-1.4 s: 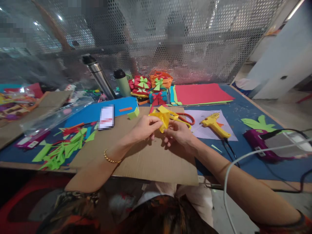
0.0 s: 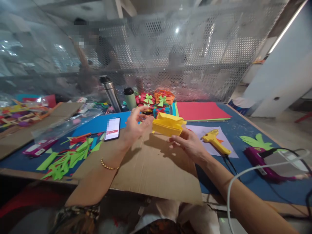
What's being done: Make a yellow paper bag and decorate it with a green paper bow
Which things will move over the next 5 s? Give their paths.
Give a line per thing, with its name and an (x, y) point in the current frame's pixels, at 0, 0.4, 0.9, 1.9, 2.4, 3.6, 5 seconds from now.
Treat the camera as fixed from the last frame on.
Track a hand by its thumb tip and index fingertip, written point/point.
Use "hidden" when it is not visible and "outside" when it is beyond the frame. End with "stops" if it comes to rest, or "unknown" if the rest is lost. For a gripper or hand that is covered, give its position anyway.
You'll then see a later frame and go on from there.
yellow paper bag: (168, 125) (167, 128) (171, 134) (172, 140) (173, 142) (172, 145) (175, 149)
left hand: (154, 119)/(151, 110) (164, 130)/(164, 122) (170, 135)/(168, 128) (171, 139)/(169, 129) (168, 144)/(168, 126) (167, 142)/(166, 145) (163, 146)/(166, 146)
right hand: (170, 136)/(169, 133) (170, 138)/(169, 135) (185, 125)/(181, 125) (176, 137)/(170, 132) (176, 140)/(169, 130) (174, 141)/(167, 133) (176, 143)/(171, 139)

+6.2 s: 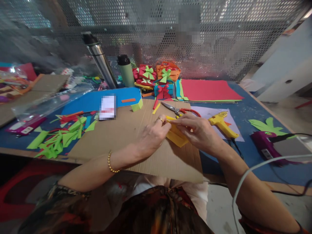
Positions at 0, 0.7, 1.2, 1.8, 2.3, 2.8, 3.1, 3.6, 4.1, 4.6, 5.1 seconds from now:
yellow paper bag: (176, 132) (176, 132) (176, 132) (174, 132) (173, 133) (172, 135) (171, 137) (168, 138) (167, 126) (170, 120) (171, 119)
left hand: (164, 129)/(167, 129) (164, 129)/(167, 131) (166, 131)/(167, 132) (162, 132)/(165, 135) (163, 130)/(167, 132) (164, 128)/(163, 130) (161, 125)/(163, 129) (158, 126)/(164, 122) (161, 123)/(167, 120) (159, 117)/(162, 114) (160, 118)/(163, 112)
right hand: (178, 125)/(166, 124) (179, 122)/(170, 125) (177, 124)/(172, 124) (177, 128)/(173, 125) (177, 130)/(172, 131) (176, 130)/(171, 130) (173, 130)/(170, 133) (172, 136)/(170, 141) (173, 128)/(168, 131) (190, 107)/(187, 102) (177, 120)/(175, 117)

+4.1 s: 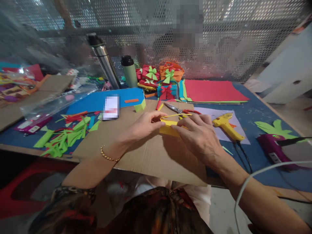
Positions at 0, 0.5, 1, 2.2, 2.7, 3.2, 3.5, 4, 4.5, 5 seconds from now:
yellow paper bag: (170, 127) (173, 121) (174, 120) (166, 112) (169, 119) (169, 120) (169, 121) (169, 119) stops
left hand: (164, 124)/(170, 120) (162, 118)/(165, 115) (163, 119)/(166, 113) (157, 111)/(162, 106) (160, 118)/(166, 111) (162, 119)/(167, 113) (163, 120)/(168, 115) (160, 117)/(165, 112) stops
right hand: (177, 129)/(171, 132) (194, 108)/(190, 103) (181, 121)/(178, 118) (188, 111)/(186, 115) (180, 128)/(176, 120) (179, 130)/(173, 121) (179, 127)/(171, 121) (185, 118)/(175, 118) (186, 115)/(177, 120) (186, 113)/(178, 117)

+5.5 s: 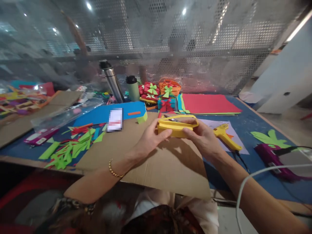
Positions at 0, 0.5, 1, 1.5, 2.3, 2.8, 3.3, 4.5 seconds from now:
yellow paper bag: (175, 128) (186, 128) (185, 135) (182, 139) (182, 142) (184, 131) (185, 129) (174, 125)
left hand: (173, 130)/(170, 123) (170, 130)/(172, 126) (172, 139)/(176, 134) (169, 140)/(176, 143) (173, 147)/(185, 157) (179, 145)/(185, 128) (176, 136)/(182, 133) (172, 127)/(173, 126)
right hand: (182, 128)/(181, 123) (196, 124)/(192, 120) (193, 129)/(185, 120) (189, 130)/(180, 123) (189, 131)/(179, 120) (193, 127)/(183, 114) (190, 129)/(184, 115) (183, 127)/(180, 119)

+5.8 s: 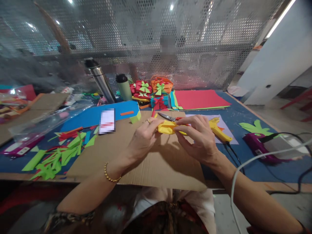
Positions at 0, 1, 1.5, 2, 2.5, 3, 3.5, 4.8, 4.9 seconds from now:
yellow paper bag: (168, 128) (168, 129) (170, 131) (170, 132) (170, 131) (165, 132) (168, 134) (156, 122) (158, 122)
left hand: (159, 129)/(166, 122) (158, 129)/(165, 124) (160, 132)/(165, 128) (160, 132)/(164, 129) (167, 134)/(165, 132) (169, 132)/(170, 131) (172, 135)/(171, 132) (141, 109)/(153, 110) (143, 111)/(153, 111)
right hand: (177, 130)/(172, 131) (175, 130)/(173, 133) (176, 131)/(174, 135) (177, 130)/(174, 132) (181, 128)/(177, 133) (178, 133)/(172, 135) (172, 135)/(168, 130) (164, 136)/(166, 132) (163, 133)/(168, 134)

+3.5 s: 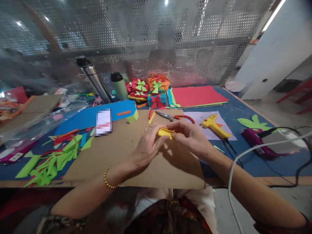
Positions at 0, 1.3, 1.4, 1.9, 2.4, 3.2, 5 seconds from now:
yellow paper bag: (166, 133) (152, 122) (155, 121) (158, 128) (160, 129) (158, 129) (150, 107)
left hand: (170, 134)/(169, 132) (137, 109)/(150, 109) (140, 111)/(150, 110) (150, 112)/(154, 118) (158, 119)/(157, 122) (157, 121)/(154, 121) (151, 107)/(152, 103)
right hand: (170, 134)/(166, 129) (161, 136)/(164, 131) (161, 133)/(166, 133) (167, 129)/(170, 132) (169, 123)/(169, 130) (170, 119)/(173, 125) (175, 131)/(174, 134)

